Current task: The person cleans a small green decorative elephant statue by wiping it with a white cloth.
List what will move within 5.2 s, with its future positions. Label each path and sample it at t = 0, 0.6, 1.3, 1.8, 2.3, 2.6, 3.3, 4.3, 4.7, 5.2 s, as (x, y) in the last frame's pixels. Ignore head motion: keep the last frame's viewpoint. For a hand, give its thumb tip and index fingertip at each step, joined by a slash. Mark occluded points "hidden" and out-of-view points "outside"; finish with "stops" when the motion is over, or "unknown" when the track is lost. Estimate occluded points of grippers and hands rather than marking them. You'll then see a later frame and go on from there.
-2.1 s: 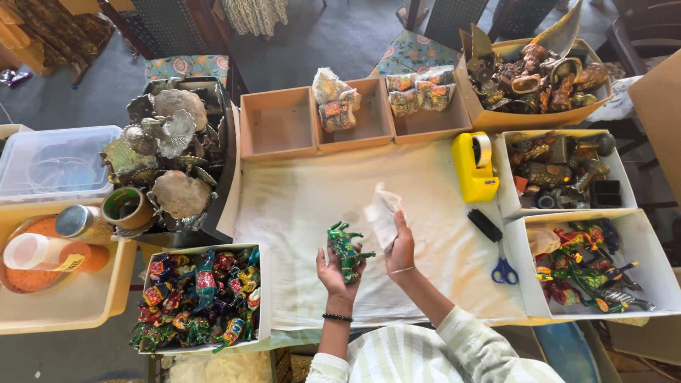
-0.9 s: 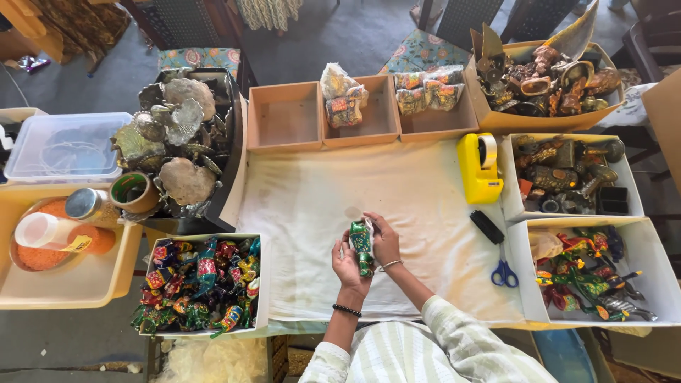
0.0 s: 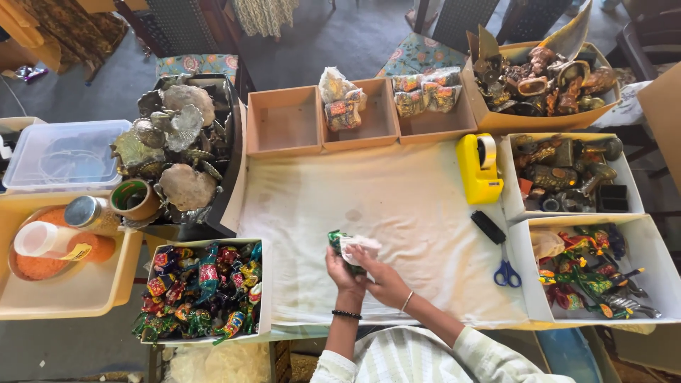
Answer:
green painted animal figurine: (346, 252) (384, 241) (386, 242) (397, 240) (398, 237) (398, 239) (393, 237) (378, 238) (387, 234) (386, 232)
small white cloth: (361, 248) (412, 232) (409, 227) (420, 256) (422, 252) (421, 255) (403, 231) (385, 224) (365, 238) (371, 230)
left hand: (328, 249)/(345, 238) (390, 269)/(379, 244) (400, 286)/(386, 250) (402, 288)/(391, 250) (401, 286)/(392, 248) (401, 285)/(392, 250) (383, 263)/(392, 246) (368, 278)/(375, 252) (371, 281)/(370, 256) (377, 283)/(370, 256)
right hand: (360, 280)/(350, 247) (411, 235)/(406, 226) (402, 236)/(397, 232) (415, 279)/(412, 260) (414, 278)/(412, 259) (414, 281)/(412, 261) (412, 240)/(415, 229) (384, 239)/(375, 228) (369, 251)/(362, 245) (372, 244)/(365, 237)

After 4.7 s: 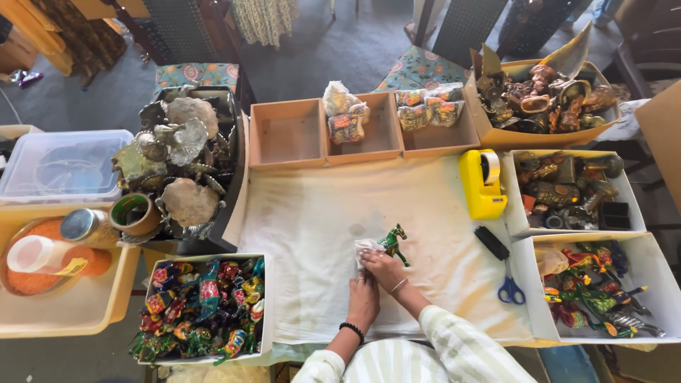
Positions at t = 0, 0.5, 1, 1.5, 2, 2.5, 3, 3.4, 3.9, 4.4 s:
green painted animal figurine: (388, 246) (387, 244) (378, 252) (374, 250) (377, 253) (380, 255) (381, 255) (378, 259) stops
small white cloth: (367, 251) (373, 242) (377, 240) (377, 234) (378, 239) (384, 237) (385, 236) (381, 243) (386, 245) (387, 240)
left hand: (373, 294)/(372, 269) (380, 296)/(371, 269) (384, 294)/(372, 266) (390, 307)/(369, 266) (384, 296)/(369, 265) (380, 280)/(375, 274) (381, 277)/(375, 272) (380, 282)/(371, 273) (380, 283)/(371, 276) (380, 283)/(378, 287)
right hand: (371, 264)/(364, 258) (374, 257)/(367, 249) (378, 253)/(369, 247) (376, 248)/(368, 241) (377, 257)/(369, 247) (386, 252)/(376, 245) (385, 253)/(376, 248) (379, 256)/(374, 254) (376, 265)/(380, 260) (383, 260)/(380, 257)

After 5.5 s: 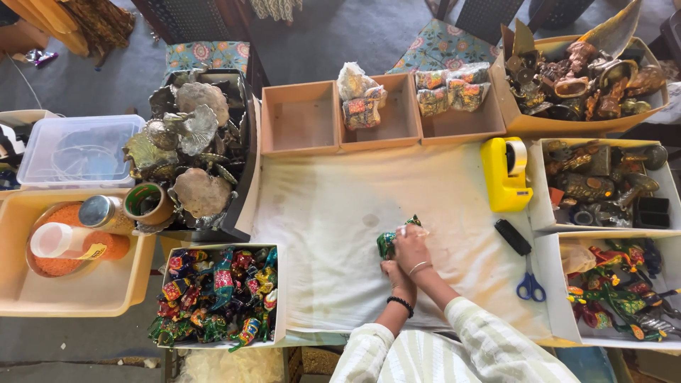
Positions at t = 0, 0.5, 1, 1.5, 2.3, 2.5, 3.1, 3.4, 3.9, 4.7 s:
green painted animal figurine: (393, 242) (388, 241) (389, 241) (392, 241) (398, 240) (398, 241) (401, 240) (408, 232) (396, 240) (392, 224)
small white cloth: (412, 231) (385, 232) (389, 234) (398, 225) (405, 227) (390, 230) (416, 219) (388, 238) (405, 231) (460, 225)
left hand: (398, 267)/(398, 271) (394, 268)/(399, 272) (396, 264)/(398, 266) (396, 263)/(398, 267) (399, 262)/(397, 264) (398, 260)/(398, 263) (398, 264)/(397, 268) (398, 264)/(401, 270) (396, 262)/(393, 262) (399, 268)/(382, 247)
right hand: (397, 240)/(397, 228) (383, 235)/(379, 228) (385, 231)/(388, 230) (392, 233)/(395, 229) (404, 229)/(401, 222) (386, 231)/(386, 228) (414, 224)/(411, 223) (389, 233)/(389, 232) (405, 232)/(402, 228) (479, 235)/(493, 222)

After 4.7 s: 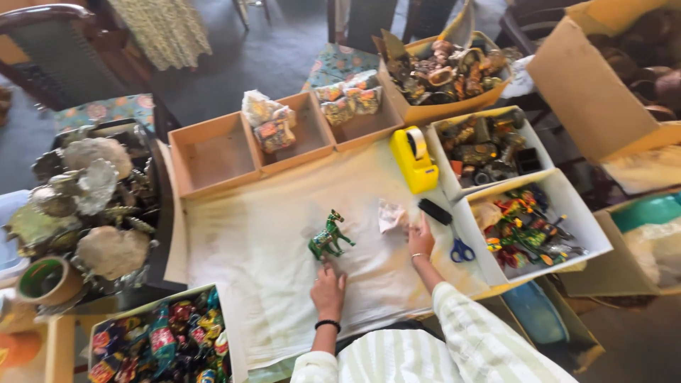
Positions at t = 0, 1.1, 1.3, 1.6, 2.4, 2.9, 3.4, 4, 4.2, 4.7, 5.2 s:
black brush: (435, 212) (376, 247) (339, 245) (327, 240) (312, 213) (325, 215) (315, 218) (310, 212) (314, 215) (309, 220) (312, 215)
left hand: (346, 278)/(326, 263) (345, 258)/(322, 240) (329, 257)/(316, 240) (325, 254)/(325, 255) (330, 261)/(305, 224) (326, 259)/(307, 223) (317, 249)/(310, 227) (332, 253)/(309, 223) (332, 251)/(308, 220) (325, 242)/(307, 225) (321, 241)/(305, 225)
right hand: (409, 227)/(417, 212) (383, 248)/(388, 246) (350, 251)/(353, 224) (339, 250)/(338, 218) (324, 226)/(321, 210) (339, 229)/(338, 215) (327, 232)/(326, 214) (321, 221)/(320, 204) (324, 226)/(324, 208) (322, 233)/(318, 213) (323, 227)/(320, 208)

